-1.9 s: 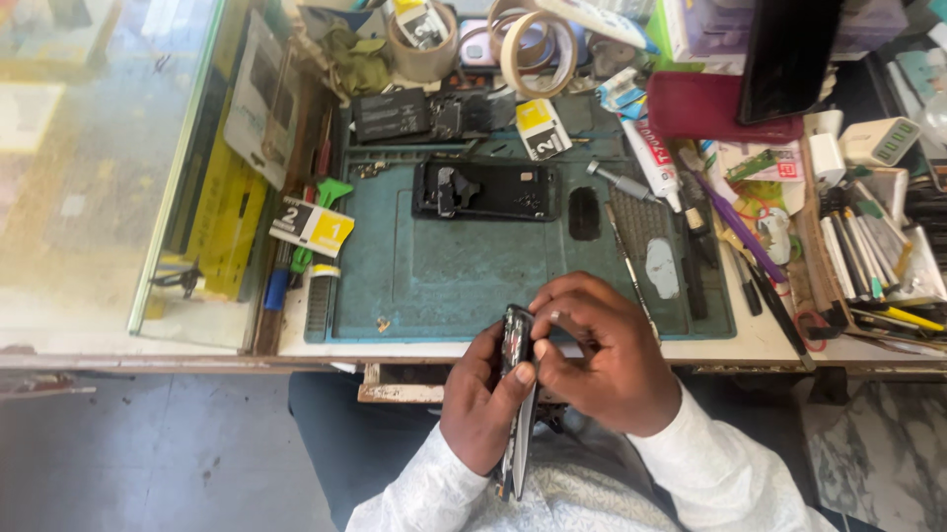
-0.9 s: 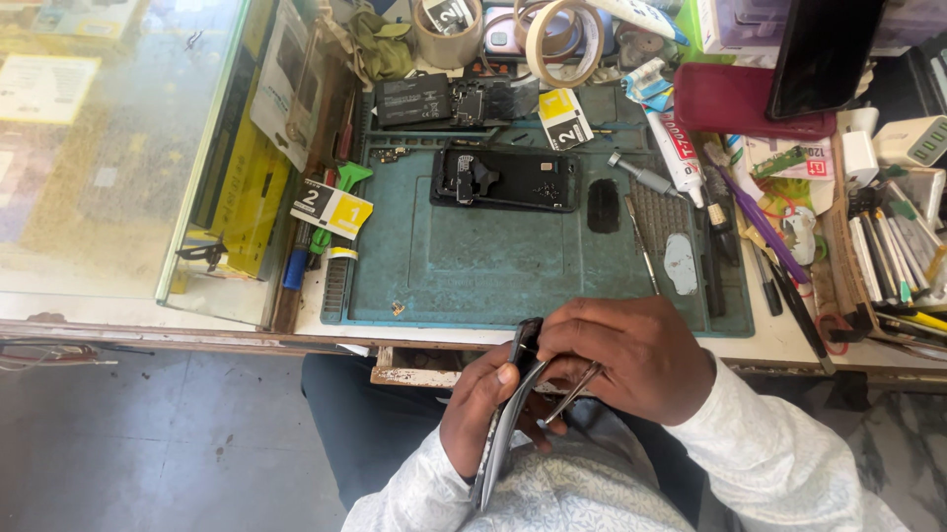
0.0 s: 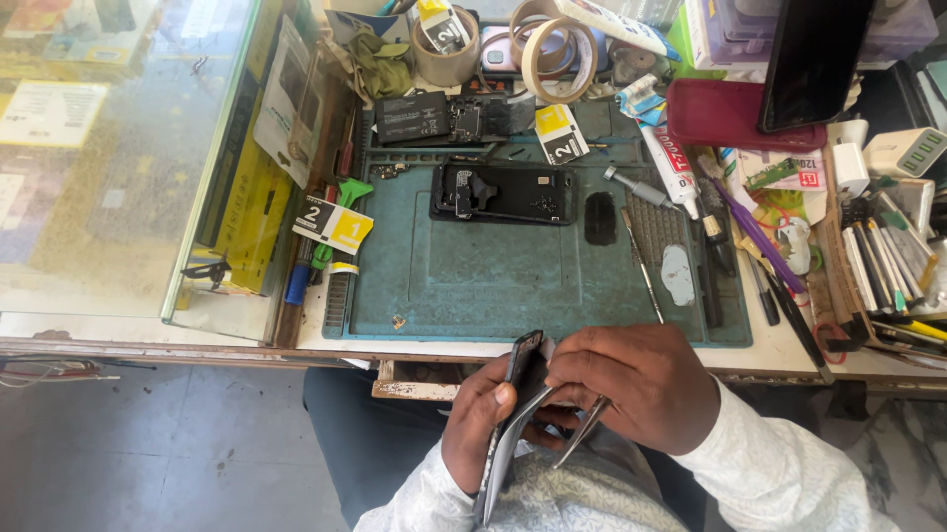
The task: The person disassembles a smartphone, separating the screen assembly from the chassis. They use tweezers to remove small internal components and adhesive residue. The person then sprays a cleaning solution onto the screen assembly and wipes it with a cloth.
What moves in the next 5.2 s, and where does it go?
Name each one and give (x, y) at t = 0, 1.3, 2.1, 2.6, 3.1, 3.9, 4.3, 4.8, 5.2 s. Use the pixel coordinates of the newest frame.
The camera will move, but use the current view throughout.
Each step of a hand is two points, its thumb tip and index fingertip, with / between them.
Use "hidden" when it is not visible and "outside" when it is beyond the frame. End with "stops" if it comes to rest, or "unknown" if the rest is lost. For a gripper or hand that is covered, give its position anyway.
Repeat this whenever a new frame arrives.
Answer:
smartphone chassis with exposed circuit board: (513, 384) (527, 409) (534, 411) (533, 410) (539, 415) (550, 419) (553, 422) (516, 395) (504, 393)
smartphone screen assembly: (513, 433) (531, 451) (548, 435) (554, 430) (567, 433) (583, 436) (582, 439) (548, 445) (554, 455)
metal tweezers: (582, 432) (632, 493) (630, 479) (627, 486) (624, 485) (611, 440) (614, 450) (608, 455) (627, 487)
left hand: (500, 385)/(551, 361) (515, 438)/(554, 367) (531, 441)/(556, 367) (527, 448)/(552, 367) (540, 461)/(556, 368) (552, 468)/(558, 373) (555, 474)/(552, 369) (507, 432)/(542, 352) (492, 428)/(537, 346)
right hand: (558, 398)/(559, 371) (570, 454)/(584, 423) (568, 448)/(589, 411) (568, 453)/(583, 418) (586, 454)/(592, 424) (590, 422)/(595, 389) (598, 427)/(598, 396) (613, 431)/(585, 412) (618, 449)/(596, 426)

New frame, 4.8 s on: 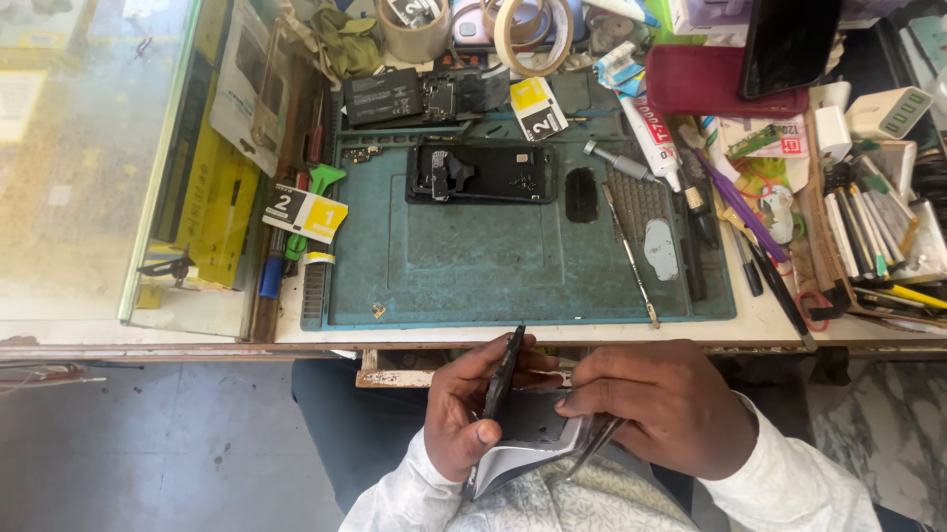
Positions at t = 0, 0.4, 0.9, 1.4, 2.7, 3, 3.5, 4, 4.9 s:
smartphone chassis with exposed circuit board: (499, 387) (486, 385) (489, 395) (485, 390) (475, 380) (474, 376) (473, 375) (473, 376) (511, 385)
smartphone screen assembly: (533, 437) (539, 446) (534, 456) (517, 451) (493, 437) (486, 432) (484, 431) (484, 432) (517, 432)
metal tweezers: (595, 445) (615, 477) (626, 487) (604, 488) (581, 473) (572, 470) (569, 472) (572, 467) (578, 414)
left hand: (489, 428)/(526, 339) (473, 425)/(520, 334) (476, 441)/(522, 338) (455, 423)/(529, 343) (432, 387)/(523, 331) (423, 373)/(521, 331) (419, 375)/(520, 330) (425, 378)/(520, 331) (507, 394)/(551, 357)
right hand: (600, 419)/(570, 402) (605, 438)/(582, 416) (596, 455)/(599, 426) (577, 453)/(578, 428) (537, 457)/(547, 419) (530, 455)/(539, 410) (527, 454)/(536, 409) (529, 448)/(538, 404) (553, 444)/(524, 353)

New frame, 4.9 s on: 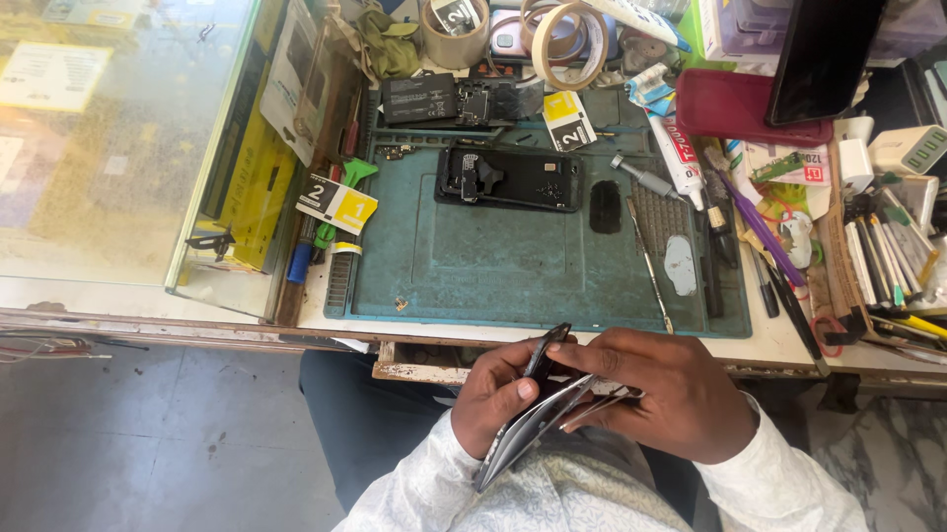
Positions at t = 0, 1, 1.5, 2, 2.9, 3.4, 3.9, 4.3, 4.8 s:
smartphone screen assembly: (536, 423) (525, 415) (539, 424) (540, 423) (549, 437) (554, 429) (549, 417) (552, 417) (553, 425)
metal tweezers: (598, 406) (594, 386) (633, 342) (623, 362) (656, 354) (656, 283) (666, 253) stops
left hand: (528, 385)/(569, 356) (494, 335)/(561, 357) (536, 386)/(571, 359) (540, 382)/(571, 359) (531, 386)/(566, 357) (521, 381)/(560, 351) (515, 368)/(549, 336) (518, 372)/(546, 335) (523, 380)/(561, 342)
right hand: (570, 436)/(549, 345) (559, 410)/(560, 348) (592, 353)/(587, 322) (576, 356)/(573, 337) (604, 371)/(604, 357) (625, 294)/(632, 277) (665, 267)/(664, 234) (650, 285)/(663, 235) (598, 424)/(572, 366)

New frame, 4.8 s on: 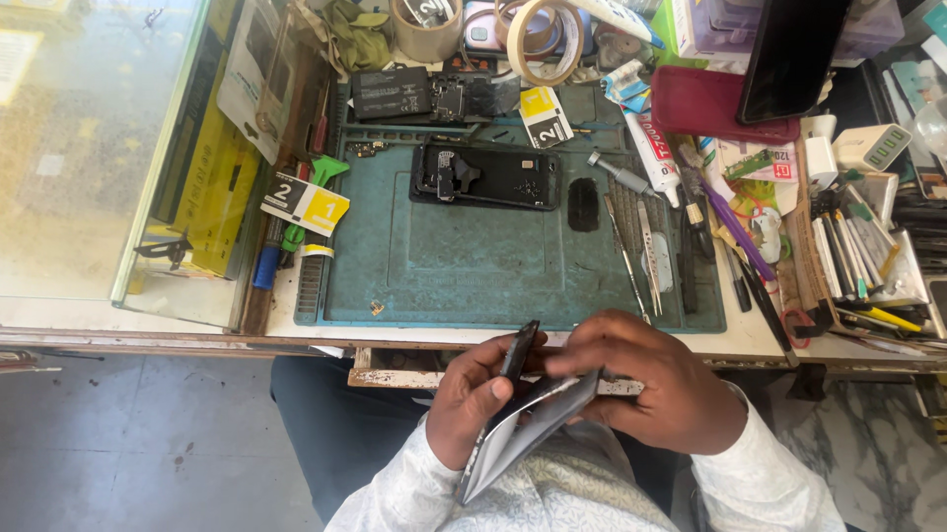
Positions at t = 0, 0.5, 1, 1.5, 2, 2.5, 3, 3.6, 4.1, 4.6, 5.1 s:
smartphone chassis with exposed circuit board: (500, 384) (504, 392) (525, 410) (533, 421) (510, 410) (520, 410) (531, 417) (542, 427) (546, 429) stops
smartphone screen assembly: (536, 426) (539, 448) (527, 476) (523, 488) (525, 469) (552, 461) (564, 460) (568, 478) (563, 490) (561, 495) (549, 496)
left hand: (505, 381)/(543, 339) (506, 395)/(539, 344) (517, 435)/(557, 371) (535, 461)/(569, 395) (512, 434)/(551, 376) (524, 464)/(553, 378) (534, 479)/(554, 376) (536, 485)/(569, 402) (538, 486)/(577, 410) (536, 486)/(581, 415) (529, 484)/(582, 424)
right hand: (580, 423)/(555, 365) (613, 440)/(589, 419) (597, 479)/(550, 449) (580, 471)/(552, 458) (566, 477)/(541, 412) (579, 477)/(586, 418) (588, 465)/(602, 445) (609, 453)/(589, 437) (598, 464)/(584, 448) (583, 448)/(578, 427) (590, 501)/(574, 491)

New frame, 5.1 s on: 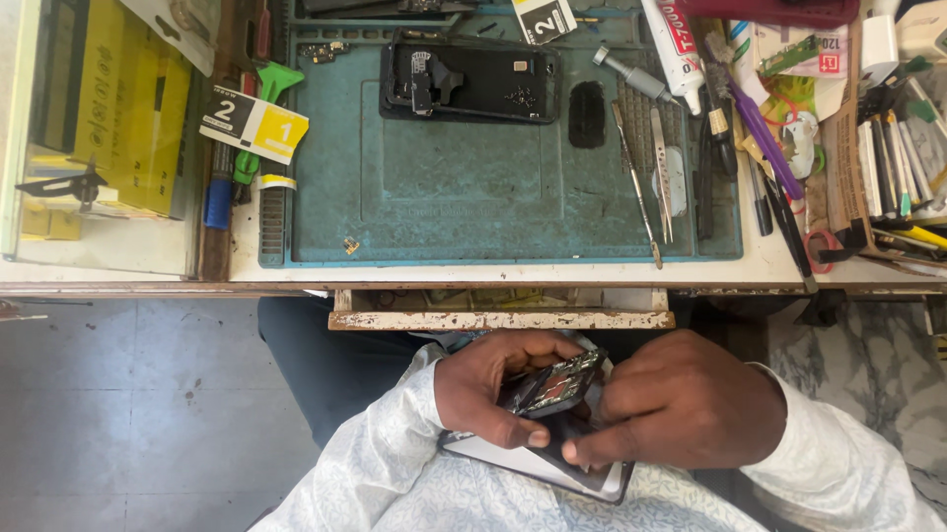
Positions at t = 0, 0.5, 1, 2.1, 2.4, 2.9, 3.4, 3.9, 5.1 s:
smartphone chassis with exposed circuit board: (553, 389) (559, 395) (532, 364) (505, 359) (516, 364) (459, 350) (434, 329) (454, 330) (498, 321)
smartphone screen assembly: (558, 460) (568, 462) (547, 428) (539, 422) (538, 425) (548, 436) (550, 435) (542, 437) (545, 321)
left hand: (535, 443)/(591, 372) (540, 461)/(592, 373) (529, 413)/(577, 343) (515, 398)/(552, 312) (522, 411)/(558, 325) (461, 370)/(505, 292) (430, 352)/(475, 262) (466, 361)/(510, 267) (517, 266)/(541, 246)
right hand: (604, 462)/(587, 454) (577, 438)/(588, 416) (590, 401)/(591, 362) (601, 426)/(560, 406) (594, 432)/(567, 425) (594, 478)/(598, 458) (608, 482)/(609, 460) (603, 475)/(595, 454) (563, 297)/(551, 232)

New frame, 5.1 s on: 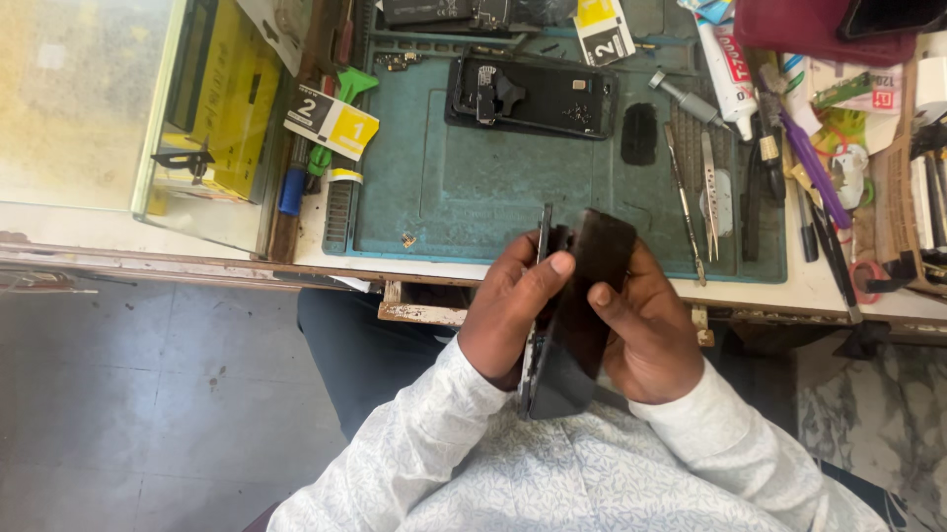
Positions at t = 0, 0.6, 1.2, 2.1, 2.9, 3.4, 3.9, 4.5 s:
smartphone chassis with exposed circuit board: (536, 310) (543, 273) (588, 266) (564, 249) (565, 247) (561, 254) (536, 251) (505, 250)
smartphone screen assembly: (580, 313) (608, 308) (682, 258) (639, 237) (615, 248) (608, 253) (617, 249) (628, 257)
left hand: (560, 257)/(578, 245) (572, 211)/(559, 192) (632, 347)/(528, 174) (599, 301)/(485, 156) (583, 272)/(486, 155) (590, 282)/(493, 160) (591, 272)/(494, 157) (556, 290)/(458, 134)
right hand: (601, 290)/(589, 232) (591, 365)/(571, 300) (657, 324)/(641, 242) (637, 301)/(618, 198) (623, 250)/(561, 242) (623, 270)/(560, 230) (641, 272)/(589, 194) (616, 308)/(620, 192)

